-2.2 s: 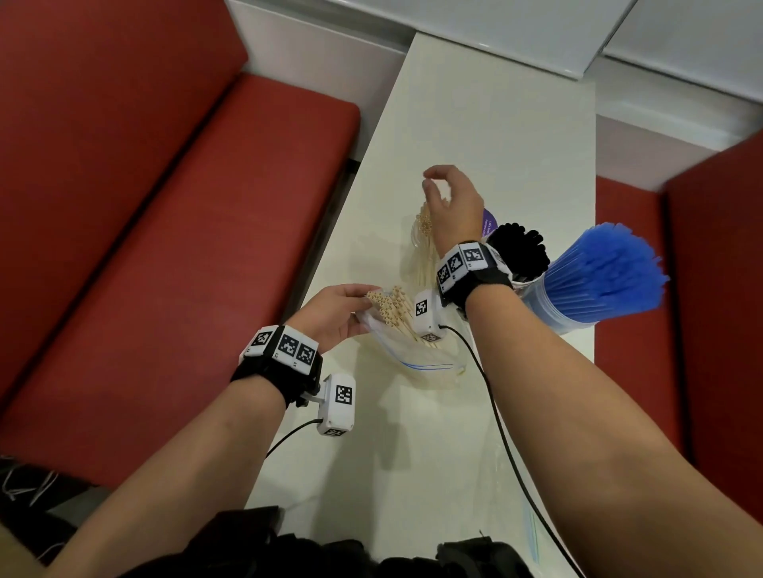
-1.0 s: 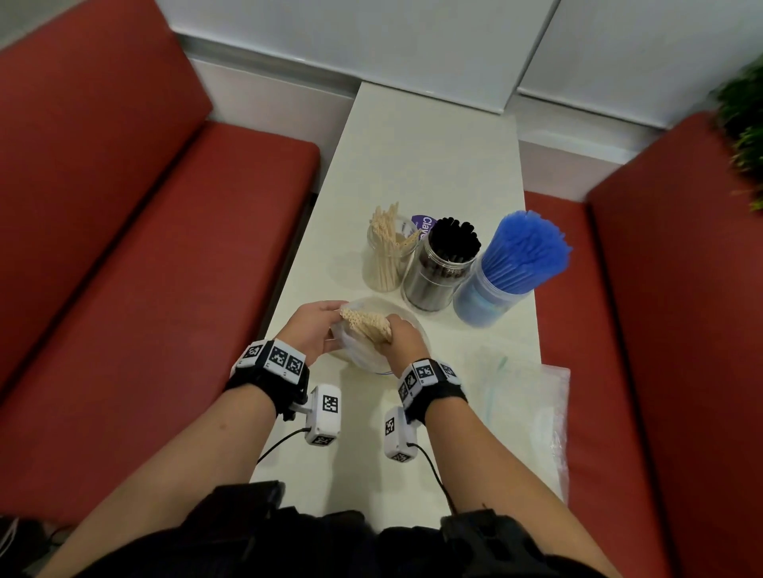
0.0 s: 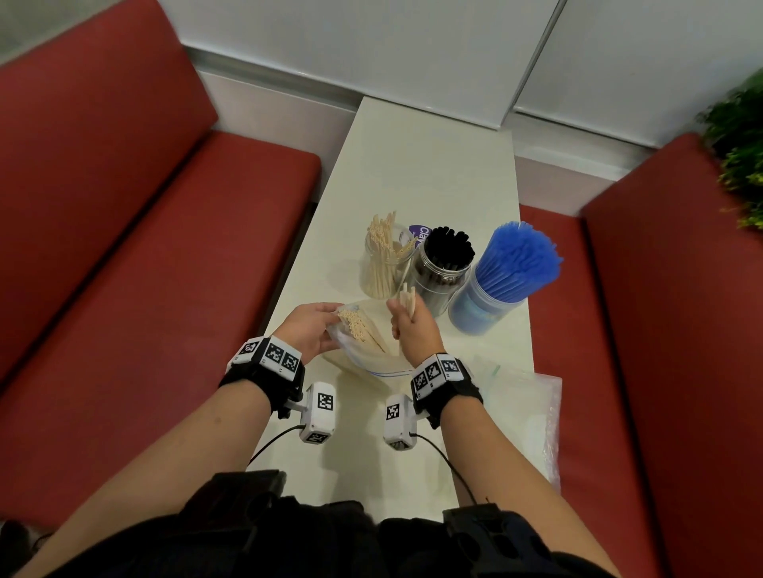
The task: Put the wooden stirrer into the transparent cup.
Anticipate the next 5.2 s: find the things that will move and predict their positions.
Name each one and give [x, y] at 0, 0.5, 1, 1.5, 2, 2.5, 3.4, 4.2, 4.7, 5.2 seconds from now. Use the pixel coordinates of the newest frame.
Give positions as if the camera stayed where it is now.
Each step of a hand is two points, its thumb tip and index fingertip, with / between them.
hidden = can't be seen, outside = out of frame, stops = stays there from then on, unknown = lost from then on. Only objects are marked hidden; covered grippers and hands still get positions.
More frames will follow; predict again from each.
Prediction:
clear zip bag of wooden stirrers: [370, 340] [378, 328] [372, 326] [373, 326] [372, 326] [369, 331] [348, 345] [364, 347] [370, 339] [368, 335]
bunch of wooden stirrers: [408, 306] [439, 149] [412, 195] [405, 203] hidden hidden hidden hidden hidden hidden
bunch of wooden stirrers: hidden hidden hidden hidden hidden hidden [358, 336] [405, 234] [424, 164] [416, 178]
left hand: [339, 321]/[349, 312] [339, 306]/[349, 297] [336, 299]/[345, 290] [341, 296]/[349, 289] [338, 300]/[347, 290] [334, 309]/[345, 298] [324, 322]/[333, 316] [332, 322]/[343, 316] [333, 313]/[343, 306] [333, 306]/[341, 301]
right hand: [391, 299]/[390, 305] [419, 101]/[433, 135] [389, 180]/[398, 200] [381, 190]/[392, 210] [367, 214]/[377, 197] [368, 233]/[395, 214] [365, 350]/[365, 345] [373, 213]/[386, 217] [410, 147]/[422, 147] [403, 155]/[412, 157]

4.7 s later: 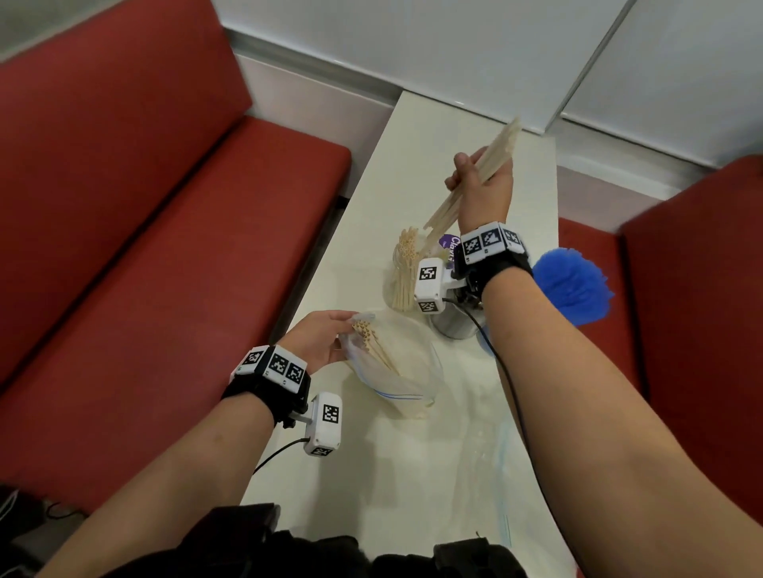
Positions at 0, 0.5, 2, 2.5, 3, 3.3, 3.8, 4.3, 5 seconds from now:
clear zip bag of wooden stirrers: [393, 360] [392, 355] [385, 362] [387, 362] [379, 360] [374, 366] [374, 361] [384, 362] [387, 351]
bunch of wooden stirrers: [473, 181] [462, 194] hidden hidden hidden hidden hidden hidden hidden
bunch of wooden stirrers: hidden hidden hidden hidden [372, 347] [374, 356] [393, 329] [451, 247] [450, 215]
right hand: [460, 162]/[473, 164] [450, 169]/[460, 172] [390, 253]/[423, 226] [407, 232]/[419, 211] [374, 376]/[380, 354] [382, 377]/[384, 374] [392, 347]/[391, 339] [417, 228]/[428, 249] [428, 194]/[434, 215]

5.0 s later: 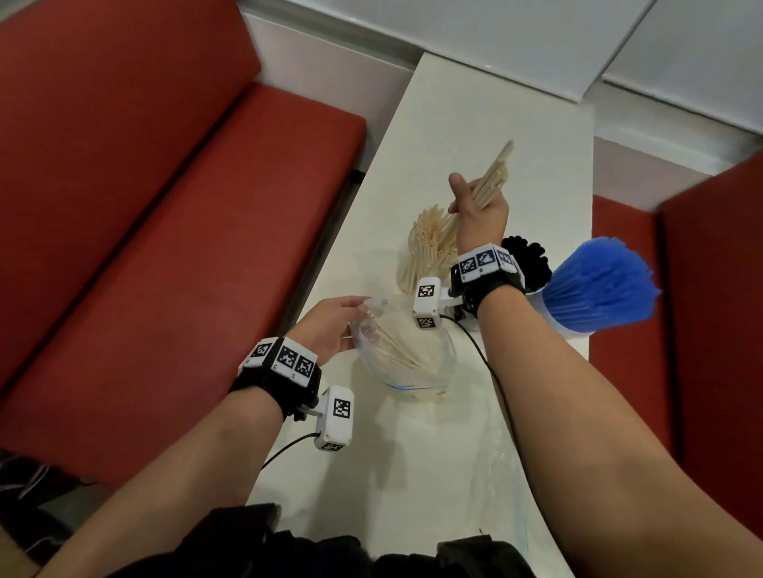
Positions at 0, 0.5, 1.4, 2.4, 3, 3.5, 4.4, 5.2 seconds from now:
clear zip bag of wooden stirrers: [403, 348] [405, 348] [399, 354] [386, 360] [390, 361] [393, 369] [406, 359] [406, 361]
bunch of wooden stirrers: hidden hidden hidden [391, 366] [419, 332] [438, 352] [503, 191] hidden
left hand: [368, 312]/[379, 305] [370, 313]/[380, 305] [365, 321]/[377, 313] [360, 329]/[372, 322] [365, 323]/[379, 315] [368, 333]/[379, 328] [372, 315]/[382, 311] [377, 313]/[386, 311]
right hand: [453, 176]/[459, 200] [445, 181]/[439, 169] [410, 231]/[439, 202] [395, 378]/[394, 377] [393, 357]/[396, 354] [412, 318]/[423, 347] [490, 153]/[484, 195] [426, 205]/[431, 193]

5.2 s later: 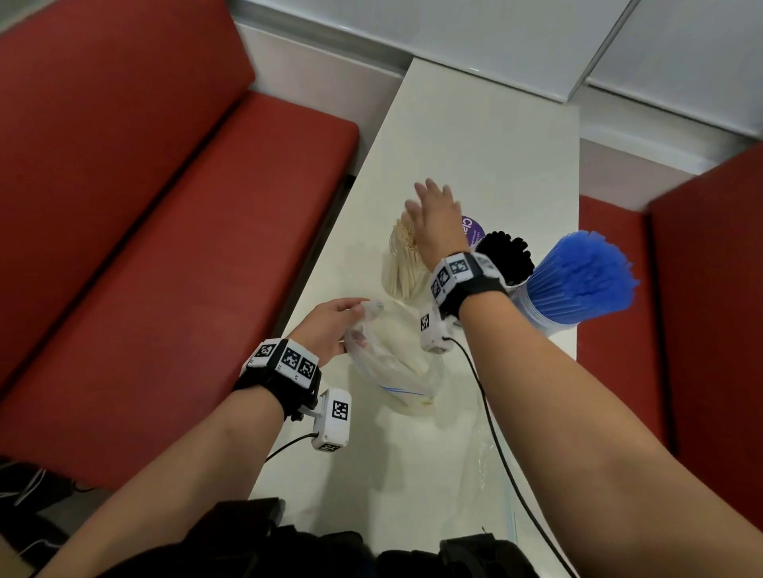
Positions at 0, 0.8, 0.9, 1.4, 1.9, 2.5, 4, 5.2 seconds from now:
clear zip bag of wooden stirrers: [395, 354] [387, 355] [386, 355] [386, 356] [374, 351] [364, 373] [388, 377] [383, 371]
bunch of wooden stirrers: hidden hidden hidden hidden hidden hidden [381, 368] [399, 356]
left hand: [365, 308]/[374, 306] [357, 309]/[365, 306] [357, 310]/[365, 307] [357, 311]/[365, 307] [352, 320]/[362, 333] [353, 342]/[358, 346] [355, 356]/[364, 354] [379, 329]/[368, 343]
right hand: [411, 202]/[416, 191] [378, 243]/[412, 186] [384, 251]/[408, 205] [411, 206]/[413, 194] [375, 343]/[368, 339] [363, 372]/[363, 360] [387, 387]/[382, 387] [387, 376]/[377, 386]

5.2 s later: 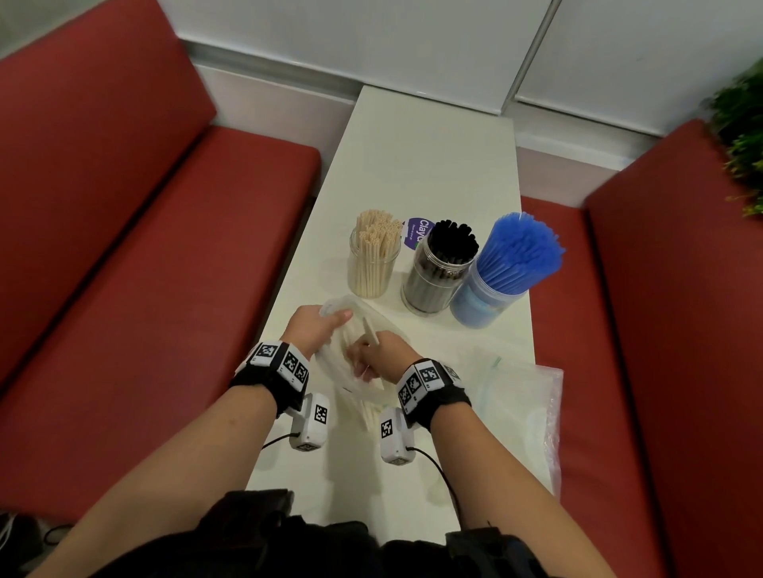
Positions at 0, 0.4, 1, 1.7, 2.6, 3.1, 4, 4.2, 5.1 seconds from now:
clear zip bag of wooden stirrers: [356, 350] [355, 336] [358, 330] [351, 332] [357, 334] [357, 335] stops
bunch of wooden stirrers: [370, 335] [368, 327] [364, 324] [388, 297] [393, 176] [390, 173] [394, 196] [393, 197] hidden
left hand: [349, 312]/[341, 327] [331, 304]/[340, 309] [346, 315]/[351, 315] [334, 322]/[338, 314] [333, 312]/[340, 309] [332, 315]/[339, 312] stops
right hand: [360, 353]/[353, 364] [365, 334]/[355, 336] [369, 333]/[354, 309] [364, 275]/[367, 297] [371, 158]/[381, 180] [366, 157]/[375, 180] [370, 182]/[379, 203] [363, 188]/[371, 199] [345, 234]/[358, 203]

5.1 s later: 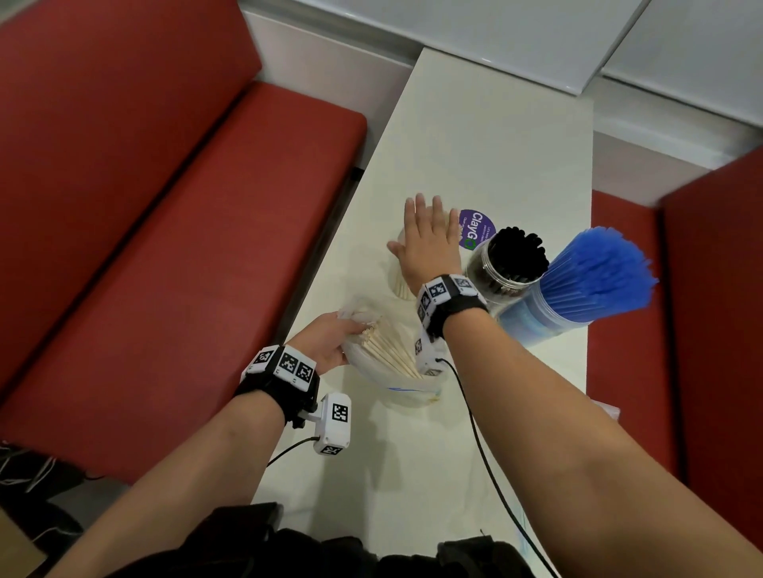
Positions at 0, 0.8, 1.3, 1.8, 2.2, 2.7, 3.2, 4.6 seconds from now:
clear zip bag of wooden stirrers: [391, 353] [382, 345] [396, 354] [393, 344] [389, 338] [404, 341] [397, 336] [390, 336]
bunch of wooden stirrers: hidden hidden [398, 353] [416, 338] [429, 313] [485, 179] [475, 208] hidden
left hand: [368, 327]/[375, 321] [371, 332]/[374, 326] [387, 342]/[395, 337] [377, 332]/[388, 322] [374, 327]/[384, 318] [378, 325]/[387, 317] [371, 319]/[378, 312] [367, 321]/[375, 312]
right hand: [393, 233]/[412, 197] [404, 330]/[401, 316] [407, 368]/[406, 358] [409, 349]/[408, 347] [421, 318]/[413, 319] [508, 159]/[510, 145] [497, 187]/[499, 177] [396, 246]/[428, 209]

